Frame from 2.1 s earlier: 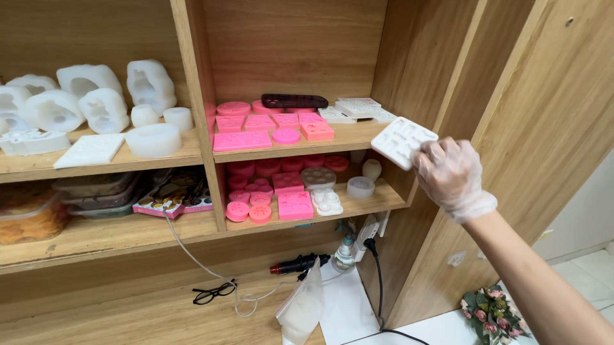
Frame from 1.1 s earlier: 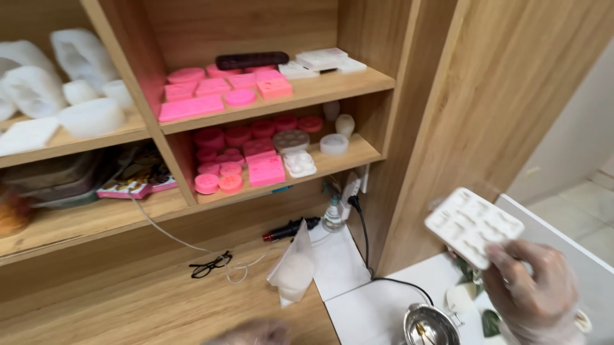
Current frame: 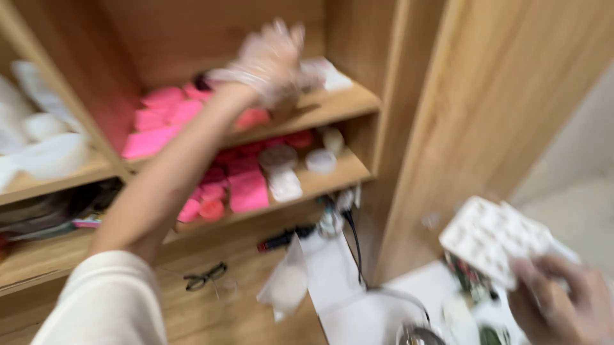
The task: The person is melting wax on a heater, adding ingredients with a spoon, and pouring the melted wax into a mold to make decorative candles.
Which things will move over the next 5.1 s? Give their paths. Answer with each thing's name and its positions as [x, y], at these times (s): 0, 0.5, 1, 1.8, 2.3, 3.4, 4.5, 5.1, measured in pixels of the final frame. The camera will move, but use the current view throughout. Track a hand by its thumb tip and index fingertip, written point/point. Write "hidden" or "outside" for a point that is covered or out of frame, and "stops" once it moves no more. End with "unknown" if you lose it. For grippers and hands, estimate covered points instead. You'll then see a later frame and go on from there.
white rectangular silicone mold: [494, 241] outside outside outside outside stops
steel melting pot with wire handle: [420, 337] [420, 337] [420, 337] [420, 337] outside outside outside outside
left hand: [324, 91]/[297, 44] [383, 344]/[392, 332] outside outside/[336, 335] outside outside outside outside
right hand: [520, 278]/[520, 264] outside outside outside outside outside outside outside

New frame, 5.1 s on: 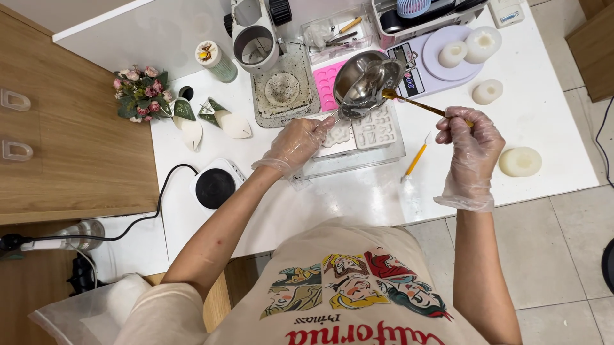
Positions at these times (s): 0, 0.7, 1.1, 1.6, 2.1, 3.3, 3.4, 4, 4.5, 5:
steel melting pot with wire handle: [366, 83] [371, 86] [370, 85] [370, 84] [367, 83] [353, 81] [354, 83] [358, 85] stops

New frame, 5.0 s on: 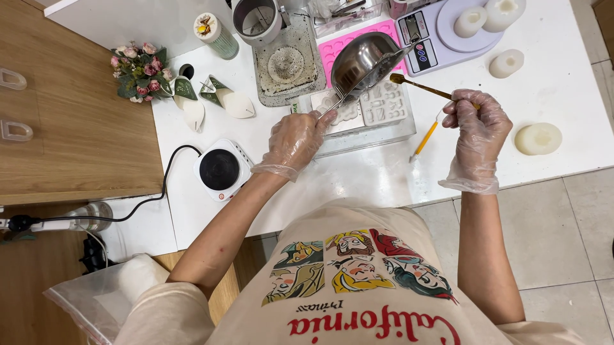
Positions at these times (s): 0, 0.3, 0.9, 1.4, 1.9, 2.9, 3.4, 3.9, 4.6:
steel melting pot with wire handle: [366, 63] [368, 65] [369, 67] [369, 68] [369, 70] [369, 71] [340, 52] [305, 66] [174, 182]
long gold spoon: [432, 90] [431, 90] [433, 91] [434, 91] [433, 91] [433, 92] [433, 92] [405, 96] [238, 152]
left hand: [334, 114]/[316, 138] [336, 116]/[318, 140] [335, 120]/[317, 141] [336, 119]/[317, 142] [336, 120]/[317, 139] [335, 120]/[316, 138] [310, 96]/[305, 133] [279, 121]/[287, 153] [185, 217]/[218, 229]
right hand: [461, 101]/[456, 96] [462, 101]/[455, 97] [465, 103]/[461, 100] [465, 103]/[462, 100] [467, 104]/[463, 99] [465, 103]/[460, 98] [463, 103]/[459, 97] [441, 103]/[434, 99] [255, 142]/[250, 143]

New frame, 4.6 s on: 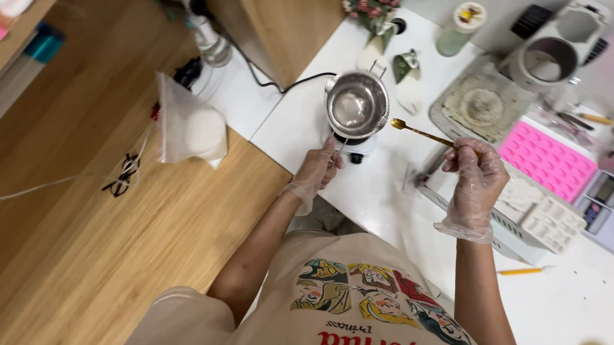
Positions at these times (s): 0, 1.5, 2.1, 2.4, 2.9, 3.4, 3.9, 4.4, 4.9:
steel melting pot with wire handle: [357, 103] [314, 97] stops
long gold spoon: [432, 137] [311, 111] stops
clear zip bag of white wax pellets: [191, 127] [222, 152] [234, 157] [234, 158] [235, 155] [238, 159] [239, 161] [252, 142] [268, 133]
left hand: [331, 135]/[338, 168] [223, 139]/[226, 155] [230, 141]/[237, 152] [229, 141]/[235, 153] [224, 141]/[235, 149] [230, 142]/[232, 152] [237, 142]/[245, 151] [247, 121]/[253, 133] [248, 107]/[248, 123]
right hand: [464, 147]/[458, 143] [220, 140]/[227, 138] [221, 153]/[230, 151] [220, 152]/[225, 154] [212, 144]/[226, 157] [232, 145]/[238, 152] [222, 151]/[232, 153] [249, 137]/[246, 147] [287, 123]/[286, 128]

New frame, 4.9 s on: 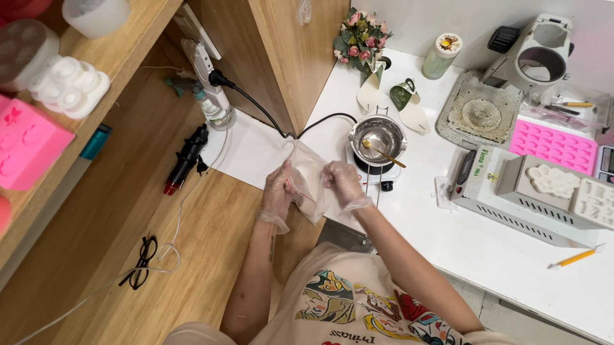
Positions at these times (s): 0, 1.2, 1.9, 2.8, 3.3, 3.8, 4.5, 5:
left hand: [288, 161]/[289, 176] [300, 168]/[303, 183] [291, 163]/[294, 183] [292, 166]/[294, 188] [293, 166]/[296, 185] stops
right hand: [327, 169]/[327, 175] [302, 176]/[304, 183] [365, 110]/[368, 118] [380, 132]/[378, 128] [377, 129]/[372, 128] [378, 125]/[380, 125] [378, 112]/[372, 118] [379, 126]/[377, 122]

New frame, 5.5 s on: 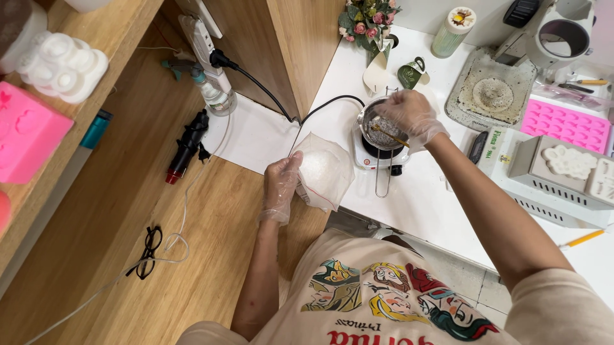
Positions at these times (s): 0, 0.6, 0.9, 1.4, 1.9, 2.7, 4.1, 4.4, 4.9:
left hand: [299, 153]/[302, 172] [300, 154]/[300, 176] [299, 154]/[300, 176] [294, 153]/[297, 173] [288, 152]/[284, 179] [288, 152]/[285, 178] [299, 155]/[299, 176] [297, 154]/[297, 177] [292, 153]/[291, 174]
right hand: [375, 109]/[383, 110] [304, 188]/[308, 180] [300, 183]/[306, 183] [297, 161]/[302, 170] [375, 91]/[378, 97] [387, 120]/[372, 111] [302, 187]/[305, 180] [300, 175]/[304, 178] [304, 154]/[310, 156]

